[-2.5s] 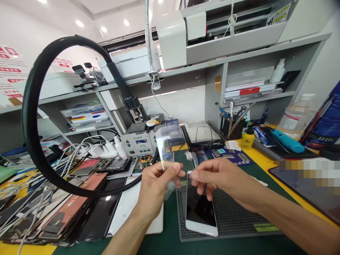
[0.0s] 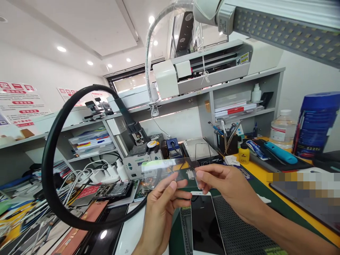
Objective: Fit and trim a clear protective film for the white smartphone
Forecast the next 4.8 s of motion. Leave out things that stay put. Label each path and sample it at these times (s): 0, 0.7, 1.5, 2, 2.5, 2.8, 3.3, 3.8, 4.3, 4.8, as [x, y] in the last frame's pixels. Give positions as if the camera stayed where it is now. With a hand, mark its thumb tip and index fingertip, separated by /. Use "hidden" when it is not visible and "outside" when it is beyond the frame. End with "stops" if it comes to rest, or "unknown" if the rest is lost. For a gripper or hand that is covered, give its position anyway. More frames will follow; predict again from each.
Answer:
clear protective film: [170, 174] [176, 166] [168, 172] [165, 173] [167, 171] [168, 170] [168, 171] stops
left hand: [178, 181]/[179, 174] [171, 178]/[168, 169] [174, 179]/[175, 170] [173, 179]/[174, 170] [172, 179]/[170, 170] [173, 179]/[174, 170] [174, 179]/[175, 170] [174, 180]/[176, 171] [174, 180]/[177, 177] [176, 181]/[174, 173]
right hand: [196, 171]/[192, 171] [198, 172]/[191, 171] [194, 176]/[190, 173] [196, 175]/[190, 173] [196, 174]/[192, 172] [195, 174]/[192, 170] [195, 175]/[193, 174] [195, 175]/[194, 175] [196, 173]/[194, 176] [202, 170]/[196, 165]

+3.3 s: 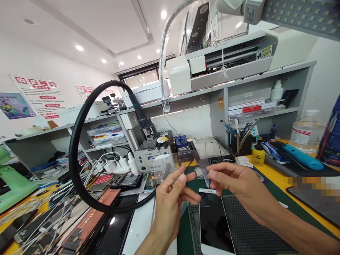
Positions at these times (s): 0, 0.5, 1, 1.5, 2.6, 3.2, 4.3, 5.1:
clear protective film: [179, 166] [179, 166] [180, 167] [180, 168] [178, 171] [182, 174] [185, 177] [188, 180]
left hand: [185, 173]/[186, 166] [185, 174]/[187, 167] [185, 174]/[188, 172] [187, 176]/[185, 169] [177, 170]/[174, 156] [183, 173]/[180, 158] [168, 166]/[187, 160] [172, 168]/[193, 163]
right hand: [208, 171]/[205, 170] [207, 171]/[206, 172] [209, 169]/[205, 173] [215, 167]/[208, 162] [197, 189]/[202, 199] [195, 188]/[192, 195] [196, 189]/[193, 187] [201, 179]/[196, 182]

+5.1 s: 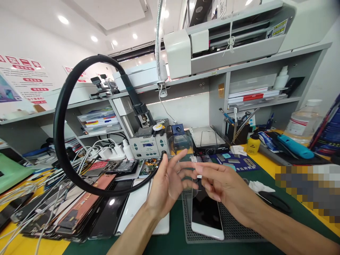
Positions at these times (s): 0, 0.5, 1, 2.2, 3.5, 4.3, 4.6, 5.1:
left hand: [166, 154]/[188, 150] [170, 155]/[191, 153] [170, 156]/[191, 154] [172, 159]/[194, 154] stops
right hand: [195, 165]/[190, 168] [195, 165]/[196, 173] [196, 164]/[197, 174] stops

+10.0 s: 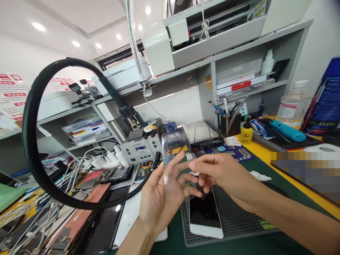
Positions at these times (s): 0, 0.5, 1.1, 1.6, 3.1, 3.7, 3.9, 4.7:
clear protective film: [178, 166] [180, 165] [182, 165] [173, 163] [154, 147] [162, 162] [156, 163] [156, 166]
left hand: [164, 162]/[185, 153] [171, 163]/[179, 164] [177, 168]/[180, 177] [170, 166]/[175, 171] [178, 168]/[183, 174] [180, 168]/[188, 171] [173, 166]/[181, 163] [175, 168]/[182, 167]
right hand: [188, 162]/[190, 174] [190, 163]/[194, 173] [191, 156]/[192, 167] [186, 169]/[192, 181] [193, 156]/[185, 165] [198, 145]/[192, 159] [195, 154]/[187, 160] [195, 161]/[184, 148]

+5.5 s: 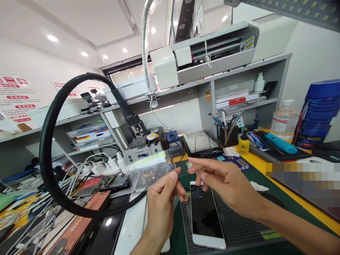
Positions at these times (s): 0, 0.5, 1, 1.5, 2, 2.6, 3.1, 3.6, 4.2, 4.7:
clear protective film: [158, 170] [153, 168] [151, 166] [150, 167] [157, 166] [177, 180] [177, 181] [176, 180] [176, 180] [177, 170]
left hand: [176, 173]/[183, 171] [170, 171]/[177, 170] [162, 168]/[169, 165] [164, 170]/[171, 168] [170, 175]/[173, 192] [174, 195]/[173, 205] [174, 194]/[172, 209] [172, 192]/[174, 208] [173, 189]/[175, 203] [164, 170]/[177, 168]
right hand: [200, 173]/[185, 158] [198, 177]/[183, 177] [193, 185]/[184, 189] [191, 186]/[184, 191] [193, 184]/[185, 180] [191, 183]/[187, 181] [191, 185]/[189, 184] [190, 184]/[188, 184] [190, 184]/[189, 184] [190, 177]/[188, 176]

